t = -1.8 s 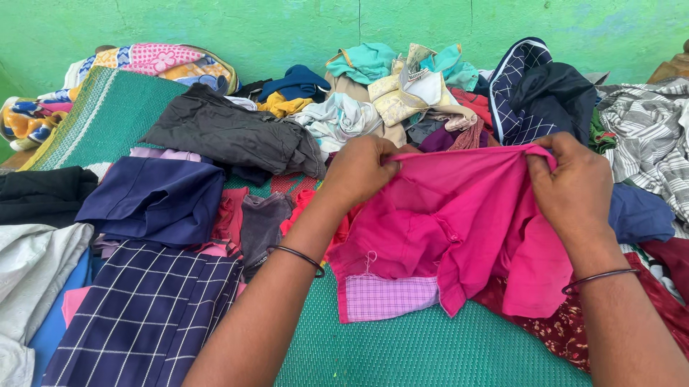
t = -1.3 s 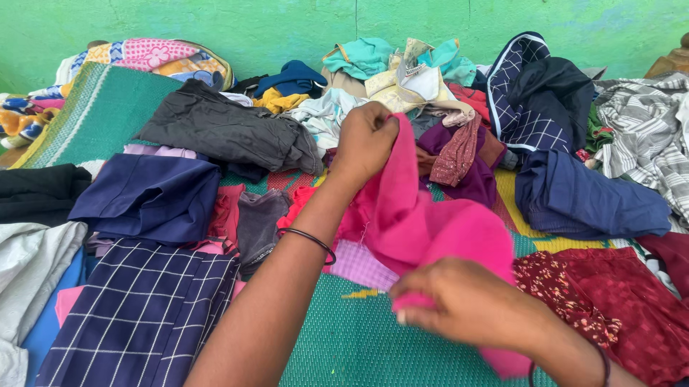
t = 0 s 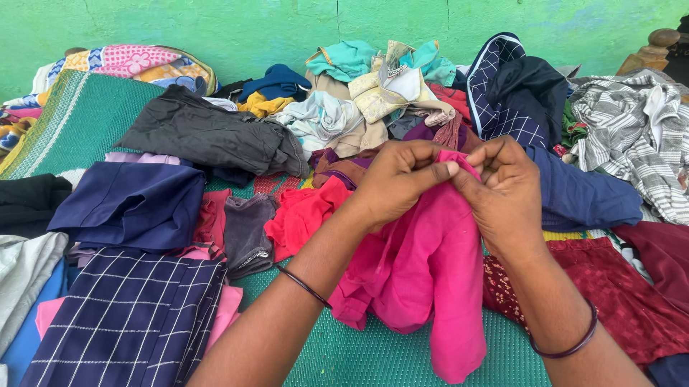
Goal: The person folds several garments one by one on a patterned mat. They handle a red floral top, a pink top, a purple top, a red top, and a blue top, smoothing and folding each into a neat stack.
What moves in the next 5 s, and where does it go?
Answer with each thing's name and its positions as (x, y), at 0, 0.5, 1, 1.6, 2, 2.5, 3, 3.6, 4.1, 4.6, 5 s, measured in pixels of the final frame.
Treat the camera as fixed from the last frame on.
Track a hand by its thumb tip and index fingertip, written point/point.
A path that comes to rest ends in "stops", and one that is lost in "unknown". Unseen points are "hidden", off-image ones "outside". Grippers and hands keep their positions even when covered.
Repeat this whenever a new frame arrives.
pink top: (425, 258) (406, 200) (415, 196) (479, 148) (431, 126) (410, 242) (402, 271) (391, 243) (392, 262) (401, 241) (398, 251)
left hand: (449, 168)/(460, 166) (398, 73)/(409, 80) (375, 53)/(379, 65) (366, 47)/(369, 63) (373, 44)/(384, 50) (349, 243)/(352, 248) (396, 336)/(394, 331) (358, 288)/(361, 276) (357, 332)/(335, 316) (357, 278)/(366, 226) (346, 246)/(345, 234)
right hand: (454, 173)/(472, 163) (452, 252)/(440, 231) (492, 213)/(482, 198) (589, 101)/(590, 83) (600, 58)/(611, 43) (510, 318)/(497, 302) (472, 386)/(461, 378) (369, 194)/(368, 175) (375, 246)/(373, 218) (385, 311)/(383, 269) (388, 281)/(402, 293)

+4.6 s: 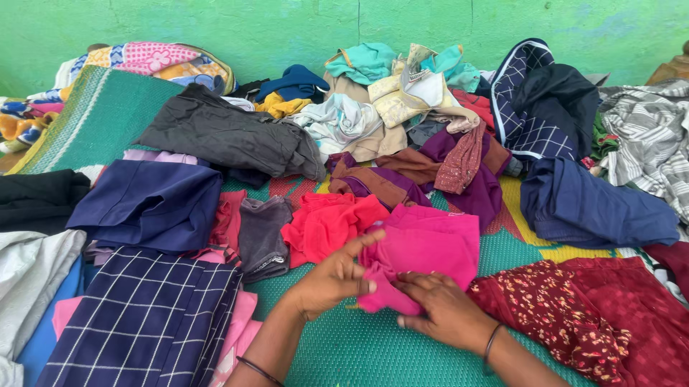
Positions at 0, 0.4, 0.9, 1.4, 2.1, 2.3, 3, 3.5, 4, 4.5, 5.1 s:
pink top: (422, 256) (426, 267) (502, 200) outside (681, 307) (651, 305) (640, 304) (619, 315) (611, 323) stops
purple top with brown sleeves: (420, 174) (420, 174) (420, 174) (420, 174) (420, 174) (420, 174) (420, 174) (420, 174) (428, 181) (424, 185) (451, 203)
bright red top: (328, 226) (328, 226) (328, 226) (328, 226) (328, 226) (328, 226) (328, 226) (328, 226) (328, 226) (320, 224) (314, 228)
left hand: (374, 291)/(384, 237) (362, 256)/(362, 244) (455, 259)/(434, 214) (543, 302)/(543, 283) (511, 301)/(513, 256) (506, 296)/(513, 259) (559, 333)/(545, 285) (482, 293)/(474, 252) (383, 254)/(362, 218) (366, 247)/(356, 222) (387, 231)/(384, 224)
right hand: (401, 326)/(399, 280) (404, 294)/(418, 306) (549, 160)/(508, 157) outside (567, 298)/(557, 277) (583, 318)/(586, 276) (545, 310)/(544, 277) (553, 309)/(554, 277) (423, 245)/(426, 241) (427, 255)/(426, 248) (448, 267)/(449, 266)

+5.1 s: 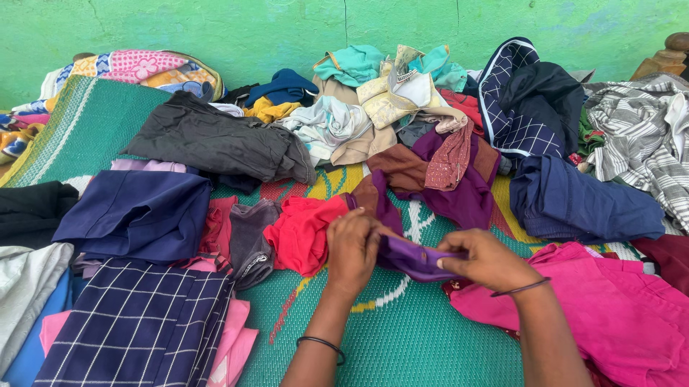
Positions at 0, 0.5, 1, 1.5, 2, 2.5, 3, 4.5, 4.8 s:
purple top with brown sleeves: (415, 204) (398, 221) (380, 148) (407, 211) (392, 163) (394, 197) (441, 203) (422, 218) (396, 206)
bright red top: (304, 231) (332, 290) stops
left hand: (378, 232)/(375, 225) (310, 199)/(306, 197) (287, 193)/(288, 199) (255, 194)/(262, 201) (275, 192)/(278, 197) (228, 203)/(237, 212) (258, 181)/(257, 160) (446, 139)/(471, 88) (400, 55)/(419, 31)
right hand: (439, 265)/(440, 263) (461, 243)/(462, 231) (508, 52)/(490, 32) (481, 203)/(435, 181) (503, 126)/(507, 108) (517, 171)/(509, 146) (568, 127)/(554, 111) (449, 142)/(463, 125) (431, 251)/(450, 247)

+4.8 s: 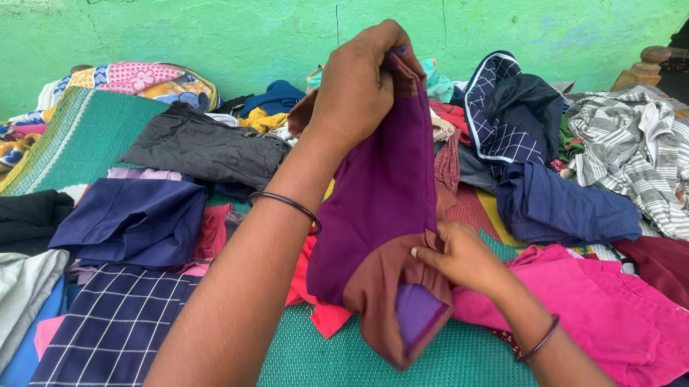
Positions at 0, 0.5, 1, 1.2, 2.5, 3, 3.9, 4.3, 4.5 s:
purple top with brown sleeves: (382, 210) (377, 193) (408, 218) (428, 206) (363, 262) (357, 255) (359, 241) (355, 241) (364, 258)
left hand: (381, 67)/(398, 46) (386, 71)/(389, 54) (302, 152)/(305, 140) (307, 185)/(310, 153) (346, 298)/(345, 257) (375, 280)/(360, 231) (290, 211)/(299, 209) (277, 205)/(284, 197) (368, 219)/(374, 212)
right hand: (419, 253)/(437, 249) (395, 267)/(406, 240) (504, 210)/(487, 187) (560, 168)/(547, 151) (437, 260)/(442, 251) (428, 238)/(431, 225) (460, 246)/(466, 241) (464, 233)/(456, 216) (435, 248)/(422, 231)

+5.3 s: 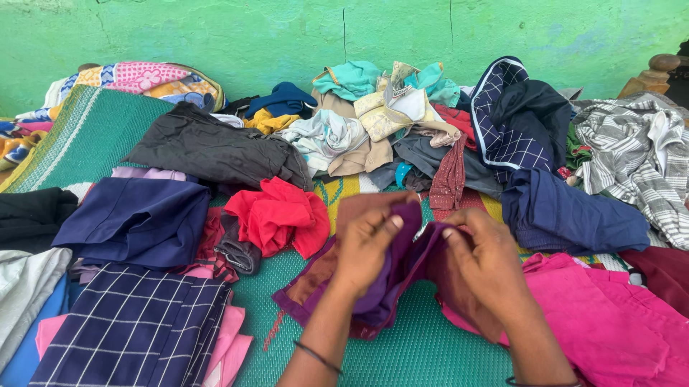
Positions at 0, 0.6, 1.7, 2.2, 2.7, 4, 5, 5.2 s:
purple top with brown sleeves: (393, 263) (417, 243) (401, 212) (402, 231) (462, 185) (387, 290) (384, 285) (385, 291)
left hand: (399, 221)/(408, 219) (407, 116)/(412, 118) (398, 132)/(415, 123) (417, 160)/(432, 162) (404, 91)/(411, 91) (353, 300)/(333, 310) (362, 291)/(353, 297) (366, 312)/(359, 309)
right hand: (451, 230)/(455, 223) (460, 215)/(446, 206) (551, 162)/(544, 145) (474, 235)/(487, 217) (611, 103)/(610, 89) unknown

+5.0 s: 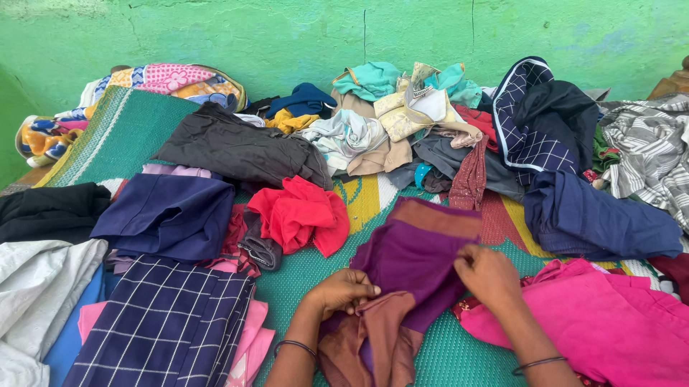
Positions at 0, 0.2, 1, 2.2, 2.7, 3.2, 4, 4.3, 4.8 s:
purple top with brown sleeves: (398, 285) (399, 291) (400, 291) (407, 264) (411, 264) (399, 266) (454, 264) (561, 230) (615, 311)
left hand: (377, 290)/(367, 296) (380, 312)/(373, 308) (359, 274)/(367, 283) (367, 281)/(357, 291) (366, 281)/(352, 289) (362, 274)/(352, 263) (413, 252)/(389, 219) (468, 264)/(464, 239) (530, 358)/(532, 326)
right hand: (458, 261)/(461, 260) (479, 276)/(479, 278) (398, 381)/(374, 337) (428, 268)/(440, 234) (362, 283)/(367, 254) (408, 258)/(418, 235) (476, 219)/(443, 235) (617, 181)/(569, 195) (564, 349)/(572, 295)

